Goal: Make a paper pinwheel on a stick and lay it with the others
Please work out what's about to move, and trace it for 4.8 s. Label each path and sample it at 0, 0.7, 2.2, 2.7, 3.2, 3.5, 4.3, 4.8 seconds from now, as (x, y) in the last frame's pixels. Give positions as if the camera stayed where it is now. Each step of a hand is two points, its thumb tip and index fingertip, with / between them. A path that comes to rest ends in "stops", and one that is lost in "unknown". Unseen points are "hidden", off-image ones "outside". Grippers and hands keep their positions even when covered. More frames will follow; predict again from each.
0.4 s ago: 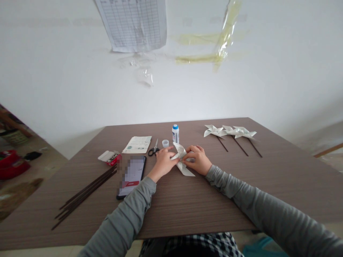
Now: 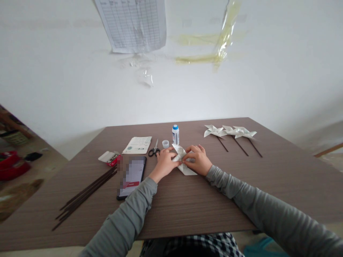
right hand: (181, 162)/(182, 163) (182, 163)/(180, 153) (184, 160)/(183, 159) (187, 159)/(184, 157) (187, 161)/(184, 150) stops

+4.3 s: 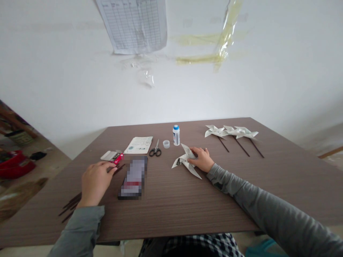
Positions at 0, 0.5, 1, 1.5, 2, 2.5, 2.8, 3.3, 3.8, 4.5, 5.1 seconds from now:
thin brown stick: (116, 172) (114, 173) (148, 167) (160, 167) (166, 164) (173, 166) stops
left hand: (113, 168)/(117, 169) (112, 171)/(115, 175) (154, 163)/(155, 166) (176, 160)/(177, 162) (163, 163)/(168, 164) (169, 165)/(172, 167) stops
right hand: (187, 160)/(185, 151) (188, 160)/(185, 151) (186, 161)/(185, 155) (189, 164)/(186, 156) (189, 163)/(189, 159) stops

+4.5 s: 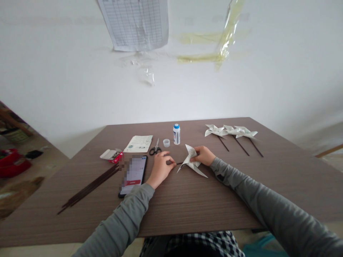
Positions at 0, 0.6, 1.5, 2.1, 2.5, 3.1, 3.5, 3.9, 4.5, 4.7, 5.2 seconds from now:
white paper pinwheel: (190, 160) (190, 160) (191, 160) (191, 160) (191, 160) (191, 157) (191, 156) (193, 153) (191, 144) (192, 140) (198, 138)
thin brown stick: (175, 165) (175, 165) (176, 165) (176, 165) (177, 164) (176, 163) (176, 162) (179, 160) (181, 153) (182, 150) (189, 151)
left hand: (173, 164)/(174, 165) (173, 165)/(174, 166) (174, 165)/(175, 166) (174, 165)/(176, 166) (175, 164)/(176, 166) (173, 164)/(175, 164) (170, 164)/(172, 163) (167, 164)/(169, 167) (172, 160)/(173, 163) (173, 158)/(174, 161) (182, 159)/(183, 161)

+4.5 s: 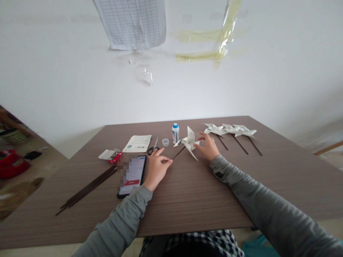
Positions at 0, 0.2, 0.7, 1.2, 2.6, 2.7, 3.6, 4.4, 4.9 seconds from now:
white paper pinwheel: (189, 143) (190, 139) (196, 137) (193, 138) (202, 131) stops
thin brown stick: (179, 152) (179, 150) (187, 150) (190, 152) (208, 144) stops
left hand: (170, 160)/(171, 163) (171, 158)/(172, 161) (180, 158)/(181, 161) (186, 164)/(186, 161) (184, 172)/(183, 161) (184, 172)/(183, 161) (156, 168)/(160, 165) (127, 178)/(127, 167) (126, 178)/(127, 168)
right hand: (193, 145)/(195, 137) (191, 144)/(192, 146) (187, 149)/(187, 152) (191, 150)/(191, 152) (206, 141)/(205, 139) (207, 140)/(205, 139) (187, 162)/(182, 155) stops

